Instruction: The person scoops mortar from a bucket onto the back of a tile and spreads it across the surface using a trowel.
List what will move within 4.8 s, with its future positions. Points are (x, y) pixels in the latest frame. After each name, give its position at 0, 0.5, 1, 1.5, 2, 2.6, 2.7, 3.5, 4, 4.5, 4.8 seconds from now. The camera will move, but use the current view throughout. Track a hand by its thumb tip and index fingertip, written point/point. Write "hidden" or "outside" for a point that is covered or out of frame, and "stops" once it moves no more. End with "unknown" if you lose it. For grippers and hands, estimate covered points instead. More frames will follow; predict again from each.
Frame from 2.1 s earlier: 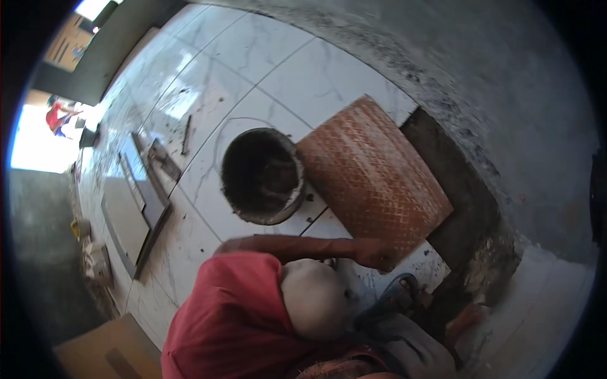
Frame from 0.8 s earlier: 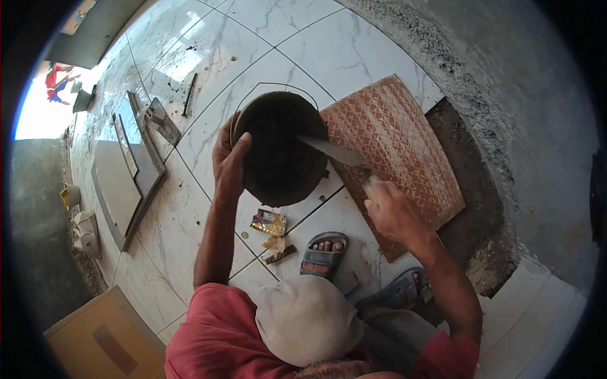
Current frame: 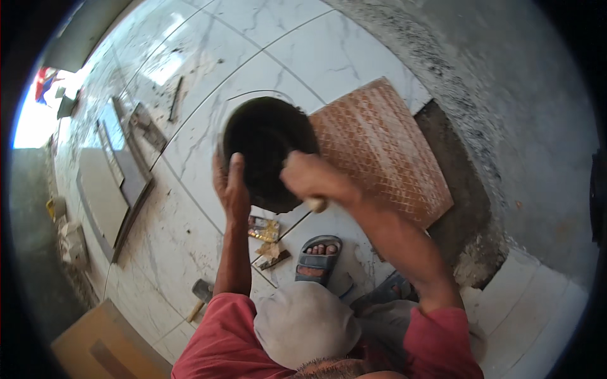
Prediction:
pointed trowel with wooden handle: (292, 175) (275, 180) (288, 130) (295, 154) (307, 174) (309, 167) (308, 172) (290, 174) (284, 120) (302, 162) (292, 149)
left hand: (237, 155)/(228, 137) (232, 154)/(230, 136) (239, 145)/(238, 128) (231, 146)/(231, 129) (234, 141)/(235, 124) (248, 141)/(245, 123) (245, 142)/(242, 124) (231, 138)/(237, 123) (241, 122)/(249, 111) (226, 143)/(232, 130) (224, 137)/(231, 124)
right hand: (289, 185)/(300, 187) (294, 202)/(292, 186) (311, 154)/(304, 135) (314, 177)/(313, 163) (328, 191)/(323, 176) (318, 189)/(319, 172) (318, 194)/(319, 181) (315, 195)/(305, 176) (315, 141)/(304, 121) (315, 189)/(316, 170) (312, 171)/(309, 152)

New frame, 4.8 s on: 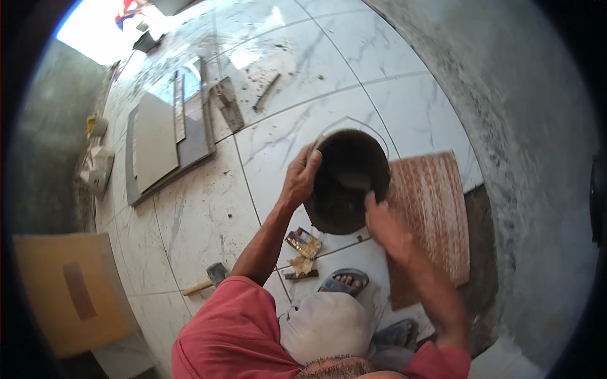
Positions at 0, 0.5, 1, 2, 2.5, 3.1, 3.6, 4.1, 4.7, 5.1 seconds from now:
dark mortar bucket with wire handle: (347, 181) (345, 180) (371, 181) (441, 214) (430, 201) (409, 172) (430, 202) (398, 202) (368, 208) (370, 207)
pointed trowel with wooden handle: (362, 186) (367, 192) (400, 176) (415, 242) (412, 237) (440, 256) (427, 219) (397, 231) (373, 227) (372, 225)
left hand: (317, 152)/(324, 143) (328, 161)/(325, 144) (359, 176)/(366, 143) (432, 198)/(446, 171) (423, 181)/(423, 160) (389, 154)/(388, 135) (415, 191)/(410, 161) (381, 185)/(379, 158) (354, 186)/(352, 165) (359, 185)/(358, 164)
right hand: (373, 212)/(375, 194) (376, 218)/(379, 201) (402, 199)/(407, 192) (419, 253)/(411, 252) (420, 260)/(405, 252) (426, 279)/(437, 272) (414, 232)/(416, 226) (405, 262)/(407, 246) (385, 254)/(383, 238) (384, 252)/(384, 238)

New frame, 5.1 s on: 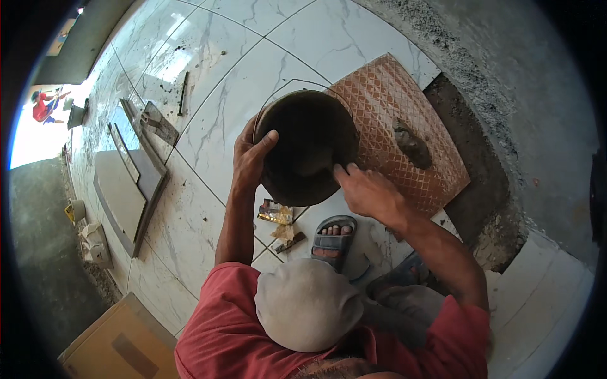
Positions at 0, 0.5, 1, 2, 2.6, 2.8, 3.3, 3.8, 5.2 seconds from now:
dark mortar bucket with wire handle: (306, 147) (308, 142) (319, 137) (330, 136) (326, 139) (326, 139) (325, 152) (315, 152) (308, 146)
pointed trowel with wooden handle: (326, 164) (329, 159) (325, 144) (365, 136) (354, 160) (348, 178) (364, 180) (327, 202) (326, 168)
left hand: (278, 131)/(274, 111) (271, 115)/(278, 104) (283, 96)/(296, 92) (323, 99)/(325, 92) (307, 107)/(308, 97) (308, 110)/(308, 100) (321, 142)/(317, 123) (288, 137)/(289, 120) (273, 121)/(277, 109)
right hand: (352, 186)/(346, 172) (355, 192)/(347, 163) (361, 158)/(342, 139) (380, 165)/(383, 147) (361, 183)/(367, 173) (351, 200)/(355, 192) (367, 188)/(366, 183) (326, 202)/(329, 220) (343, 197)/(340, 174)

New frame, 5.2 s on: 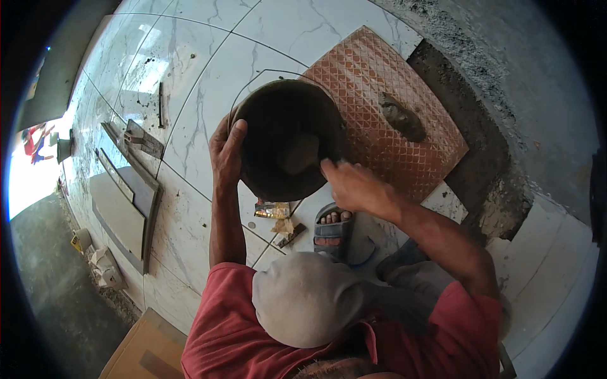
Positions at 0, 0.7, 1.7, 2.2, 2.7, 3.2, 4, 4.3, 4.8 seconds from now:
dark mortar bucket with wire handle: (288, 140) (297, 137) (300, 138) (302, 138) (310, 137) (305, 135) (305, 138) (310, 111) (372, 93)
pointed trowel with wooden handle: (312, 158) (298, 157) (325, 150) (326, 154) (321, 129) (337, 144) (331, 147) (343, 103) (370, 142)
left hand: (246, 122)/(250, 107) (258, 112)/(263, 99) unknown
right hand: (335, 186)/(328, 162) (315, 193)/(312, 169) (347, 169)/(342, 156) (350, 174)/(344, 157) (349, 158)/(343, 144) (354, 169)/(354, 153) (346, 175)/(348, 157) (350, 132)/(354, 120) (369, 140)/(366, 131)

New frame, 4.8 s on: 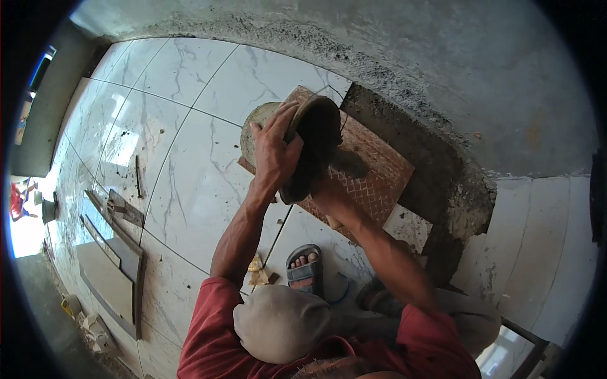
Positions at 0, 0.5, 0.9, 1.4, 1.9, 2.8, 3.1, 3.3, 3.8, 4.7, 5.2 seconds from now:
dark mortar bucket with wire handle: (300, 145) (312, 147) (307, 144) (248, 127) (280, 124) (259, 126) (269, 126) (272, 120) (286, 132) (277, 130) (265, 139)
pointed trowel with wooden handle: (317, 188) (318, 192) (313, 185) (350, 184) (308, 155) (358, 181) (320, 120) (303, 161) (301, 173) (290, 174) (305, 165)
left hand: (296, 139)/(299, 109) (305, 146)/(317, 117) (278, 136)/(277, 111) (219, 126)/(210, 110) (266, 127)/(257, 102) (237, 123)/(228, 106) (256, 120)/(246, 98) (262, 119)/(253, 95) (260, 134)/(253, 113) (261, 134)/(252, 114) (233, 137)/(229, 120)
right hand: (315, 186)/(312, 178) (317, 189)/(315, 201) (332, 189)/(314, 203) (358, 211)/(362, 197) (314, 165)/(319, 151) (366, 207)/(369, 195) (329, 156)/(336, 147) (309, 179)/(316, 173) (328, 181)/(306, 193) (293, 185)/(297, 171) (343, 187)/(320, 195)

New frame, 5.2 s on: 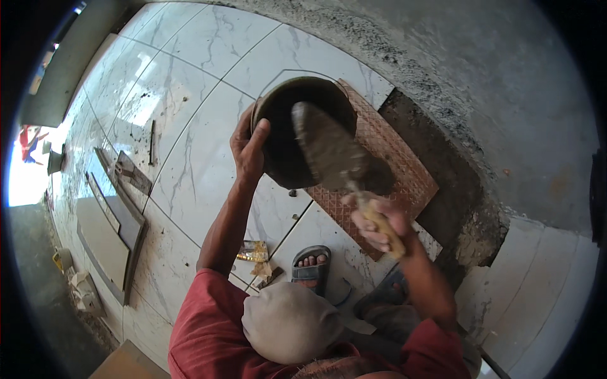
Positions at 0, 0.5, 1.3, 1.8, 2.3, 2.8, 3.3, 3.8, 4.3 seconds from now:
dark mortar bucket with wire handle: (303, 131) (303, 131) (314, 128) (321, 126) (321, 129) (301, 141) (209, 173) (189, 203) (194, 205)
pointed trowel with wooden handle: (341, 169) (351, 160) (335, 142) (336, 159) (354, 137) (324, 192) (401, 186) (371, 155) (405, 182)
right hand: (376, 202)/(350, 203) (360, 197)/(365, 185) (347, 182)/(349, 164) (347, 187)/(347, 172) (353, 173)/(358, 153) (351, 212)/(326, 215) (409, 211)/(414, 202) (386, 160)/(390, 152) (407, 199)/(412, 200)

